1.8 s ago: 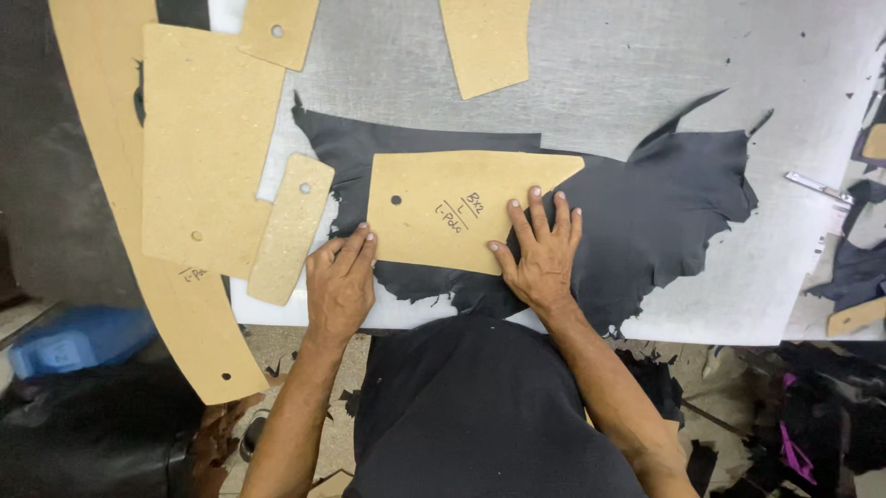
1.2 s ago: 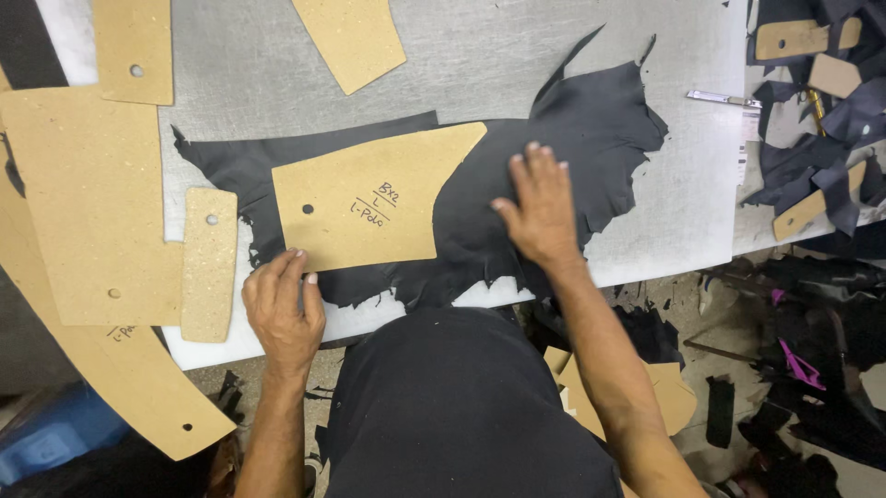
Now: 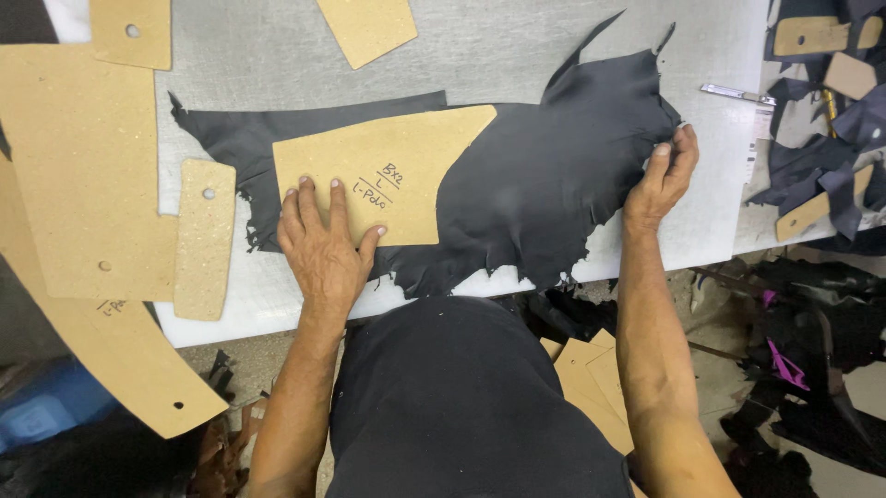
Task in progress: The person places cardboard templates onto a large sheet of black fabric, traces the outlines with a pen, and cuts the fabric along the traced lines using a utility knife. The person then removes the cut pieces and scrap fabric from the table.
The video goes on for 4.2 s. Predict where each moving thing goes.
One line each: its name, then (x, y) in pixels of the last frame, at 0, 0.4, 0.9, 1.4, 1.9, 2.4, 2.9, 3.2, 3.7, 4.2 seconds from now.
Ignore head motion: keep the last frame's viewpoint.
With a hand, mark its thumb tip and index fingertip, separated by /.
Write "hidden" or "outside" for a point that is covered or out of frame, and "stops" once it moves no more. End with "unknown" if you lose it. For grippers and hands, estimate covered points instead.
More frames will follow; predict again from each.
curved pointed cardboard template: (371, 180) (368, 182) (399, 191) (404, 197) (480, 190) (490, 182) (426, 212) (410, 210) (390, 200) (382, 202)
black fabric sheet: (457, 187) (451, 190) (486, 196) (451, 194) stops
left hand: (383, 230)/(334, 186) (380, 232)/(332, 189) (337, 244)/(293, 206) (357, 251)/(312, 210) (455, 338)/(466, 276) (227, 250)/(218, 229) (352, 251)/(307, 193) (345, 246)/(294, 176) (348, 252)/(287, 170) (354, 256)/(308, 211)
right hand: (664, 148)/(679, 130) (669, 149)/(680, 131) (673, 167)/(687, 151) (534, 209)/(544, 190) (525, 267)/(527, 222) (556, 233)/(556, 205) (497, 234)/(494, 210) (479, 242)/(488, 216) (463, 260)/(466, 239) (457, 254)/(460, 226)

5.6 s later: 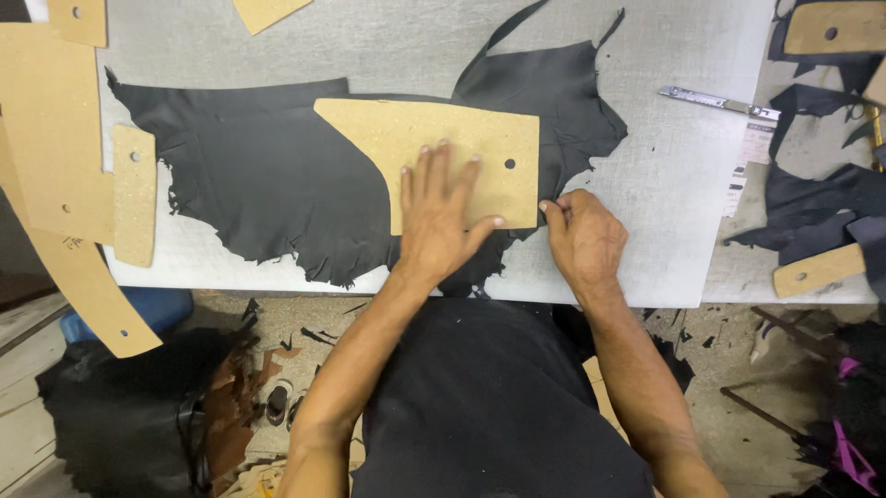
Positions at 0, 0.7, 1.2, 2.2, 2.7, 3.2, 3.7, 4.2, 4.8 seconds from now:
curved pointed cardboard template: (450, 158) (449, 175) (437, 176) (464, 185) (458, 189) (461, 191) (475, 194) (488, 183) (487, 169)
black fabric sheet: (377, 173) (373, 184) (366, 195) (429, 169) stops
left hand: (489, 214)/(461, 157) (504, 240)/(492, 177) (503, 232)/(484, 169) (420, 209)/(376, 135) (368, 224)/(317, 168) (229, 230)/(194, 209) (235, 231)/(201, 212) (248, 236)/(211, 215) (247, 235)/(214, 215)
right hand: (548, 209)/(565, 209) (612, 217)/(631, 198) (539, 262)/(537, 250) (507, 281)/(522, 256) (505, 280)/(514, 264) (511, 279)/(524, 264) (505, 276)/(539, 259) (516, 263)/(548, 245) (522, 240)/(562, 202)

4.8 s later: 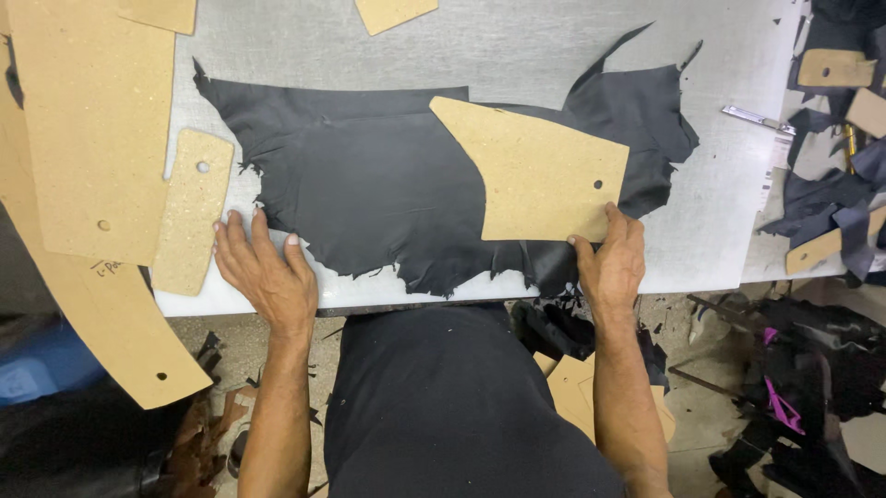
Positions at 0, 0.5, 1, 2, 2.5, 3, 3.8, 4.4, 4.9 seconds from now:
curved pointed cardboard template: (540, 172) (433, 193) (421, 295) (563, 151) (567, 143) (571, 137) (555, 133) (552, 144) (559, 139)
left hand: (292, 234)/(257, 211) (408, 282)/(410, 264) (423, 253)/(456, 231) (518, 198)/(500, 136) (526, 187)/(509, 121) (533, 189)/(550, 133) (528, 212)/(550, 143) (526, 225)/(545, 158) (529, 224)/(550, 158)
right hand: (574, 239)/(615, 203) (489, 271)/(483, 256) (520, 275)/(518, 259) (569, 230)/(593, 186) (571, 217)/(603, 175) (552, 229)/(568, 198) (505, 262)/(496, 245) (567, 224)/(573, 198) (566, 227)/(575, 202)

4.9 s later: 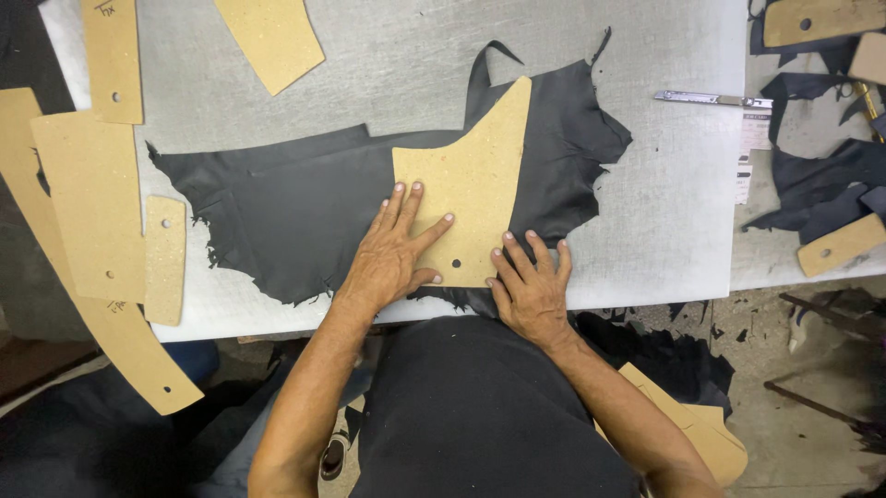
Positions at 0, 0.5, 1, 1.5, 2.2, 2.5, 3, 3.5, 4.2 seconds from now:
curved pointed cardboard template: (461, 198) (458, 200) (468, 200) (462, 194) (459, 188) (458, 184) (450, 180) (452, 179) (471, 179)
left hand: (441, 285)/(452, 218) (431, 279)/(445, 217) (450, 260)/(453, 199) (444, 254)/(463, 200) (450, 267)/(459, 189) (451, 266)/(458, 187) (447, 265)/(456, 185) (446, 263)/(457, 184) (440, 223)/(472, 177)
right hand: (490, 282)/(495, 256) (486, 286)/(490, 263) (498, 278)/(505, 258) (492, 280)/(498, 258) (484, 271)/(488, 246) (484, 272)/(485, 243) (484, 275)/(484, 241) (485, 274)/(485, 245) (500, 272)/(502, 243)

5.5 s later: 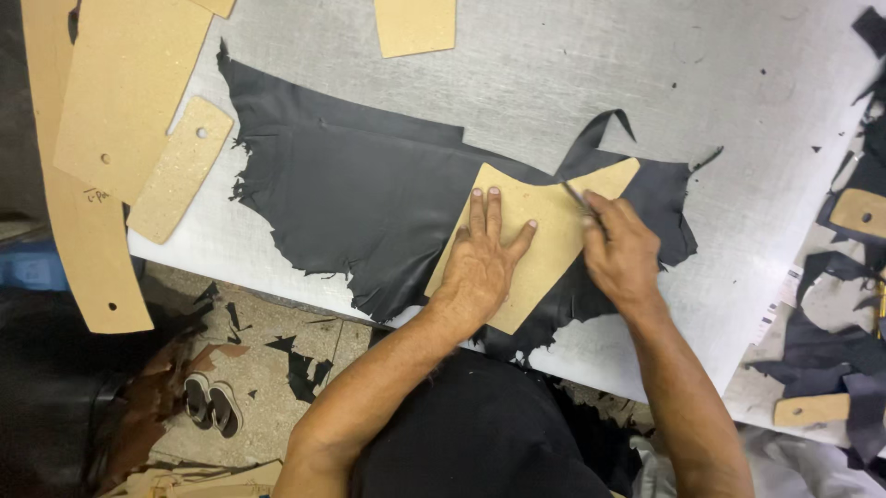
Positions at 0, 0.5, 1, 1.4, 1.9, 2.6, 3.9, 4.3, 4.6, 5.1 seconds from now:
curved pointed cardboard template: (525, 239) (532, 238) (517, 233) (521, 231) (504, 239) (497, 240) (507, 206) (503, 230) (500, 238) (493, 204)
silver utility knife: (580, 199) (526, 177) (594, 181) (679, 149) (634, 212) (628, 186) (522, 290) (464, 321) (452, 198) (433, 182)
left hand: (500, 277)/(534, 214) (513, 296)/(531, 223) (512, 290)/(534, 217) (514, 280)/(531, 213) (492, 247)/(562, 201) (486, 237)/(563, 191) (501, 245)/(546, 194) (490, 246)/(536, 210) (455, 204)/(499, 198) (451, 194)/(509, 184)
right hand: (599, 221)/(596, 199) (528, 199)/(511, 166) (614, 206)/(585, 179) (697, 162)/(678, 147) (638, 230)/(645, 206) (641, 209)/(638, 186) (508, 303)/(517, 295) (457, 324)/(470, 315) (443, 213)/(458, 203) (421, 200)/(434, 190)

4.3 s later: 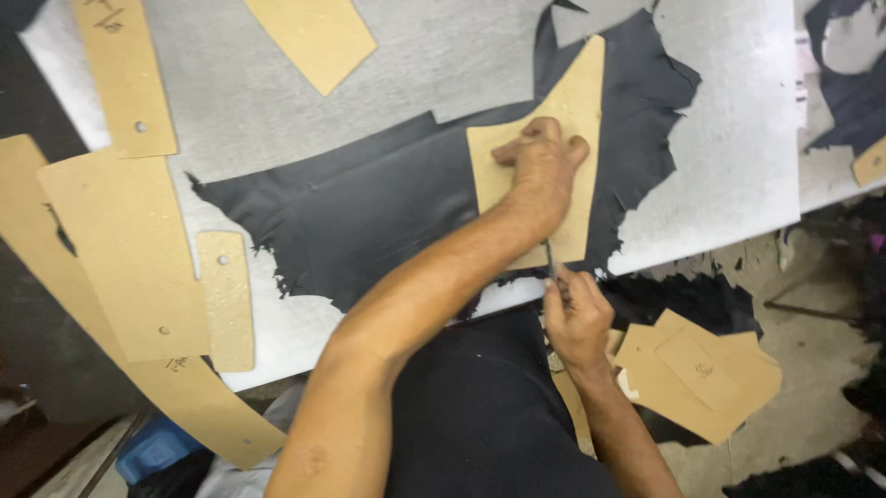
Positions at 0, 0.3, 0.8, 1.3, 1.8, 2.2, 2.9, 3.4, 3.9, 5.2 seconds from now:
curved pointed cardboard template: (541, 169) (551, 177) (521, 150) (535, 153) (525, 145) (525, 145) (529, 112) (539, 124) (542, 133) outside
silver utility knife: (556, 271) (482, 166) (461, 161) (529, 254) (501, 246) (604, 230) (588, 252) (581, 219) (574, 233) (582, 241)
left hand: (538, 190)/(563, 132) (488, 170)/(529, 140) (476, 163)/(526, 122) (501, 198)/(545, 151) (496, 202)/(539, 145) (493, 197)/(542, 150) (513, 176)/(520, 88) (512, 178)/(523, 94) (521, 195)/(531, 112) outside
right hand: (551, 277)/(557, 263) (481, 185)/(488, 167) (456, 184)/(462, 168) (538, 265)/(528, 256) (514, 251)/(500, 237) (609, 233)/(592, 220) (589, 258)/(592, 240) (581, 224)/(584, 197) (586, 242)/(578, 220) (576, 241)/(582, 221)

